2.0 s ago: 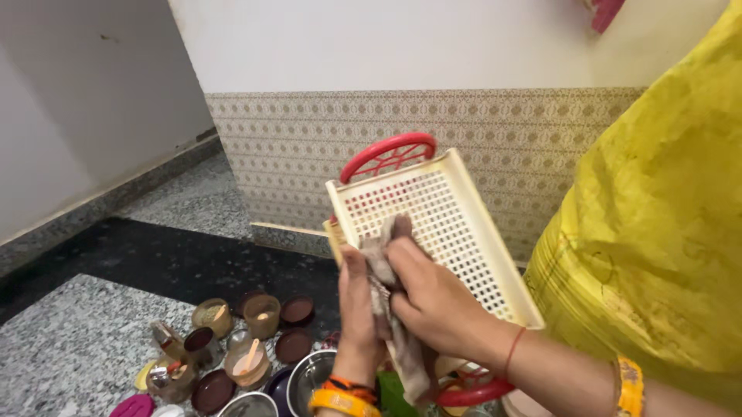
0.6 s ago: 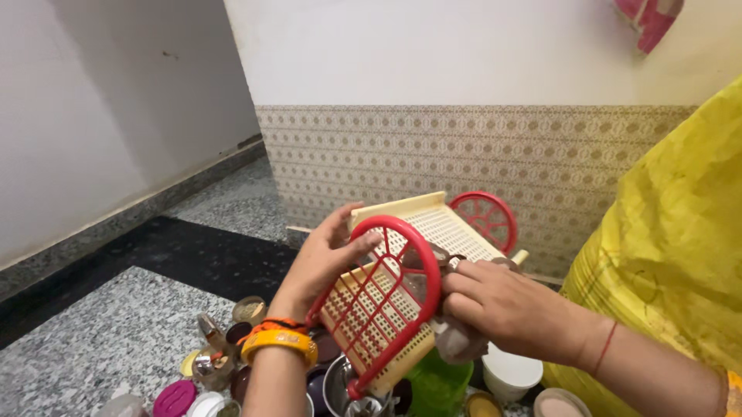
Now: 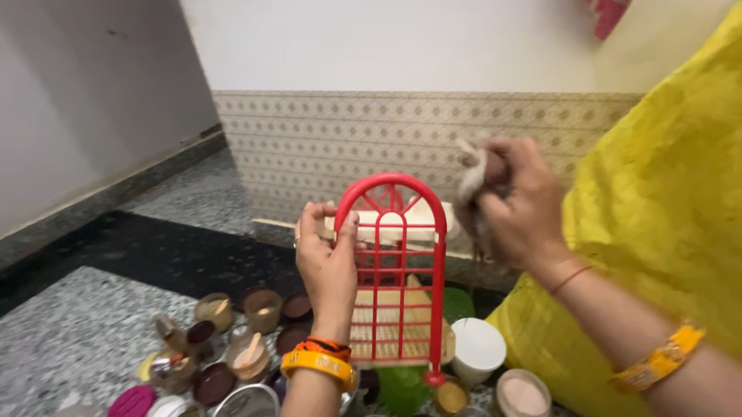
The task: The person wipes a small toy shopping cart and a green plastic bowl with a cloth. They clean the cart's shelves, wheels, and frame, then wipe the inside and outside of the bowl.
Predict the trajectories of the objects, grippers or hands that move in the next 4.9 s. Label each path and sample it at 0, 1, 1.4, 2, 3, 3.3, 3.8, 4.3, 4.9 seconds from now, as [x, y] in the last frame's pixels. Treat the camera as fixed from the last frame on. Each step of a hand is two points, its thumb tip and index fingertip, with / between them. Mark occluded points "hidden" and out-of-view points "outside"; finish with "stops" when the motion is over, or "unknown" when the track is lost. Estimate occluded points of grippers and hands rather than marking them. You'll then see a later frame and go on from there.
red and cream plastic two-shelf cart rack: [394, 278] [466, 262] [479, 237] [438, 223] [406, 224] [447, 230] [357, 232] [383, 246] [365, 241]
brown and grey cloth: [475, 197] [498, 150] [519, 164] [455, 211] [468, 243] [420, 232] [437, 283] [446, 214] [401, 259]
left hand: [354, 214]/[339, 210] [475, 212]/[462, 197] [458, 176]/[446, 168] [418, 157]/[407, 169] [365, 169]/[378, 191] [392, 171]/[413, 197] [336, 177]/[337, 194] [393, 230]/[400, 223] [373, 205]/[377, 222]
right hand: [479, 182]/[482, 148] [525, 125]/[530, 115] [496, 186]/[494, 140] [459, 249]/[463, 213] [468, 253]/[461, 216] [418, 236]/[419, 202] [454, 277]/[443, 242] [453, 203]/[464, 180] [422, 270]/[400, 238]

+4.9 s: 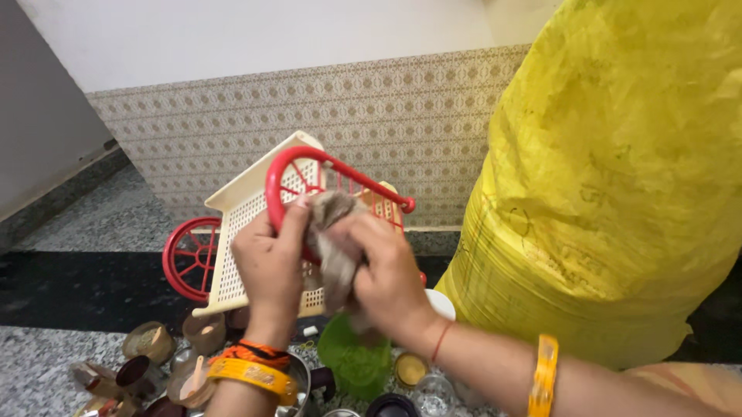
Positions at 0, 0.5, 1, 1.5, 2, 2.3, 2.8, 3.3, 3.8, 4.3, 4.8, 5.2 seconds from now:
red and cream plastic two-shelf cart rack: [296, 237] [326, 240] [330, 251] [325, 240] [361, 233] [341, 249] [334, 264] [327, 236] [299, 236] [290, 245] [276, 227] [339, 243]
brown and grey cloth: [336, 249] [322, 252] [377, 202] [302, 304] [315, 237] [371, 190] [369, 182] [392, 199] [358, 189] [307, 231] [393, 216] [338, 197]
left hand: [296, 198]/[306, 215] [299, 201]/[310, 215] [321, 212]/[333, 222] [282, 216]/[303, 220] [279, 196]/[313, 216] [349, 211]/[357, 240] [340, 223]/[335, 245] [288, 200]/[304, 197] [273, 206]/[285, 211] [269, 212]/[278, 222] [237, 196]/[258, 194] [312, 214]/[321, 249]
right hand: [359, 255]/[331, 227] [353, 248]/[336, 208] [393, 180]/[394, 156] [334, 312]/[320, 290] [317, 240]/[306, 198] [367, 161]/[385, 153] [362, 169]/[355, 144] [408, 193]/[405, 168] [377, 237]/[356, 197] [333, 264]/[306, 213] [404, 226]/[401, 204] [346, 224]/[332, 185]

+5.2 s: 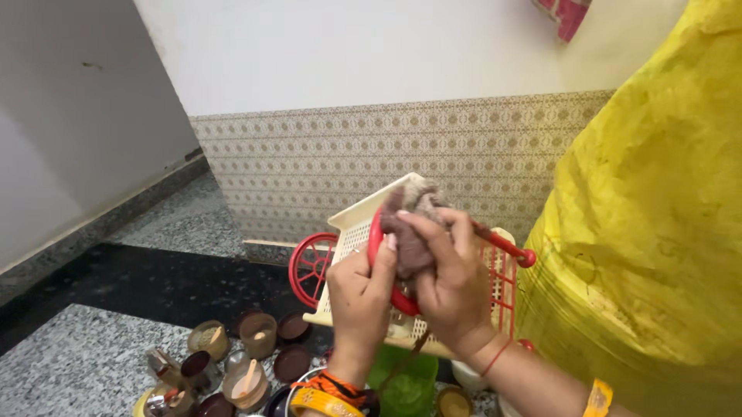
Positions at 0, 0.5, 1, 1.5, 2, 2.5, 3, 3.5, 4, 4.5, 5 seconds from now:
red and cream plastic two-shelf cart rack: [406, 272] [408, 276] [440, 305] [433, 343] [441, 315] [451, 305] [446, 308] [444, 305] [462, 319] [431, 299] [421, 265]
brown and grey cloth: [412, 229] [478, 225] [429, 226] [416, 270] [524, 174] [479, 196] [479, 207] [506, 213] [512, 209] [599, 166] [507, 218]
left hand: [385, 243]/[387, 275] [389, 232]/[404, 240] [419, 268]/[379, 195] [423, 306]/[399, 282] [417, 283]/[396, 278] [427, 279]/[403, 274] [435, 289]/[411, 283] [423, 290]/[403, 280] [430, 293]/[409, 283] [387, 276]/[370, 274] [382, 251]/[363, 248]
right hand: [416, 256]/[408, 218] [491, 220]/[477, 203] [438, 226]/[453, 227] [414, 276]/[427, 260] [556, 143]/[547, 161] [485, 177]/[487, 184] [483, 200]/[489, 195] [518, 199]/[500, 203] [528, 178]/[508, 181] [636, 126]/[599, 127] [514, 199]/[512, 226]

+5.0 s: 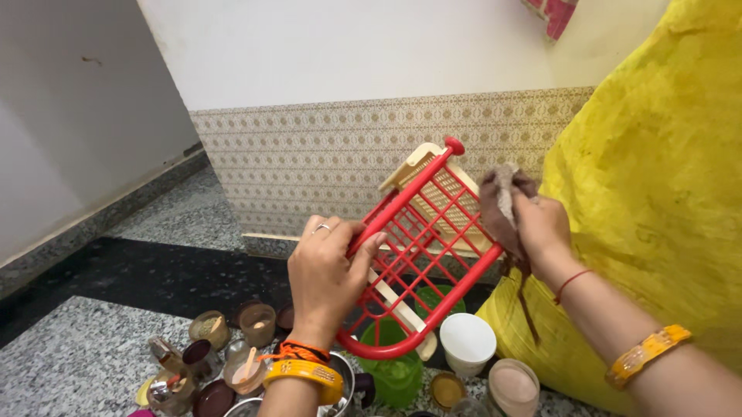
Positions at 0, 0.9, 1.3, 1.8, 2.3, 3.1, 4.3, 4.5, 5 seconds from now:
red and cream plastic two-shelf cart rack: [417, 249] [426, 249] [430, 250] [432, 266] [462, 244] [456, 268] [439, 325] [444, 336] [467, 319]
brown and grey cloth: [504, 208] [509, 237] [515, 264] [612, 178] [527, 216] [517, 209] [452, 223] [431, 254] [419, 229]
left hand: [380, 236]/[362, 233] [383, 236]/[366, 242] [396, 236]/[379, 238] [392, 250]/[374, 246] [430, 237]/[409, 241] [466, 298]/[445, 220] [410, 248]/[389, 185] [416, 291]/[406, 231] [421, 249]/[394, 246]
right hand: [511, 190]/[509, 217] [511, 228]/[525, 226] [536, 236]/[523, 242] [639, 162]/[629, 162] [513, 220]/[502, 226] [510, 192]/[497, 213] [436, 244]/[438, 221] [426, 280]/[457, 259] [430, 237]/[422, 217]

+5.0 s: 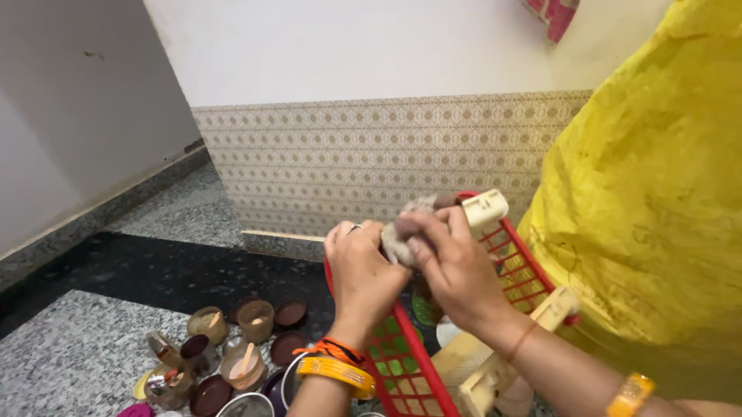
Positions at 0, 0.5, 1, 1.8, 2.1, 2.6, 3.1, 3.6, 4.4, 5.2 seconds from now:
red and cream plastic two-shelf cart rack: [458, 319] [448, 314] [456, 323] [447, 309] [451, 320] [500, 337] [535, 312] [500, 299] [518, 264] [497, 258]
brown and grey cloth: [412, 229] [416, 237] [410, 250] [467, 202] [489, 219] [638, 334] [618, 319] [515, 327] [527, 226] [466, 249]
left hand: [414, 250]/[387, 246] [422, 258]/[404, 250] [427, 263]/[409, 251] [437, 267]/[407, 253] [446, 280]/[417, 260] [495, 284]/[490, 249] [429, 206]/[452, 238] [424, 231]/[427, 222] [484, 223]/[468, 214] [468, 219]/[450, 208]
right hand: [422, 238]/[415, 218] [431, 244]/[422, 231] [419, 248]/[410, 228] [471, 206]/[473, 193] [488, 217]/[487, 197] [531, 296]/[522, 245] [513, 341]/[488, 320] [448, 384]/[444, 342] [529, 218]/[548, 191] [463, 256]/[464, 218]

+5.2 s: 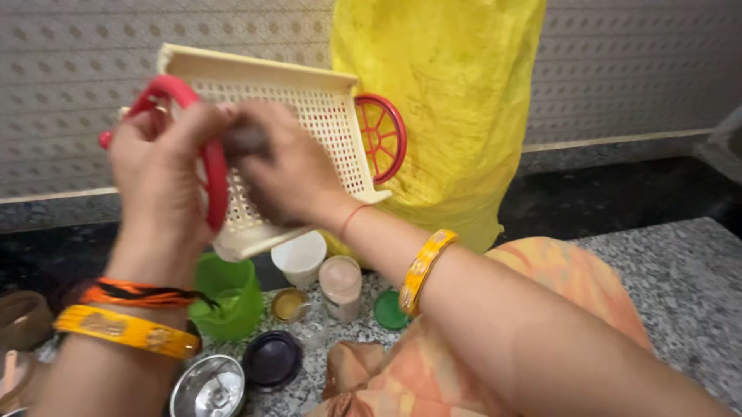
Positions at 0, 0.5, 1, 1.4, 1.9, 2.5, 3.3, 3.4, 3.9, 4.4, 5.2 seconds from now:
red and cream plastic two-shelf cart rack: [267, 151] [238, 126] [236, 149] [148, 144] [168, 155] [133, 130] [78, 130] [84, 153] [111, 187] [159, 129] [202, 222]
brown and grey cloth: [249, 156] [217, 188] [163, 111] [240, 132] [170, 221] [159, 217] [130, 224] [128, 229] [259, 188] [287, 180] [176, 156]
left hand: [214, 106]/[195, 99] [183, 86]/[165, 85] [107, 145]/[119, 120] outside [71, 182]/[37, 123] [53, 168]/outside [2, 161]/outside [30, 157]/outside [109, 184]/outside [230, 265]/[160, 208] [105, 227]/[44, 177]
right hand: [247, 165]/[238, 121] [218, 206]/[199, 165] [176, 148]/[168, 112] [258, 148]/[250, 121] [166, 255]/[115, 241] [115, 278]/[96, 263] [113, 296]/[65, 272] [151, 266]/[99, 254] [255, 137]/[245, 138] [240, 120]/[243, 122] [206, 199]/[201, 158]

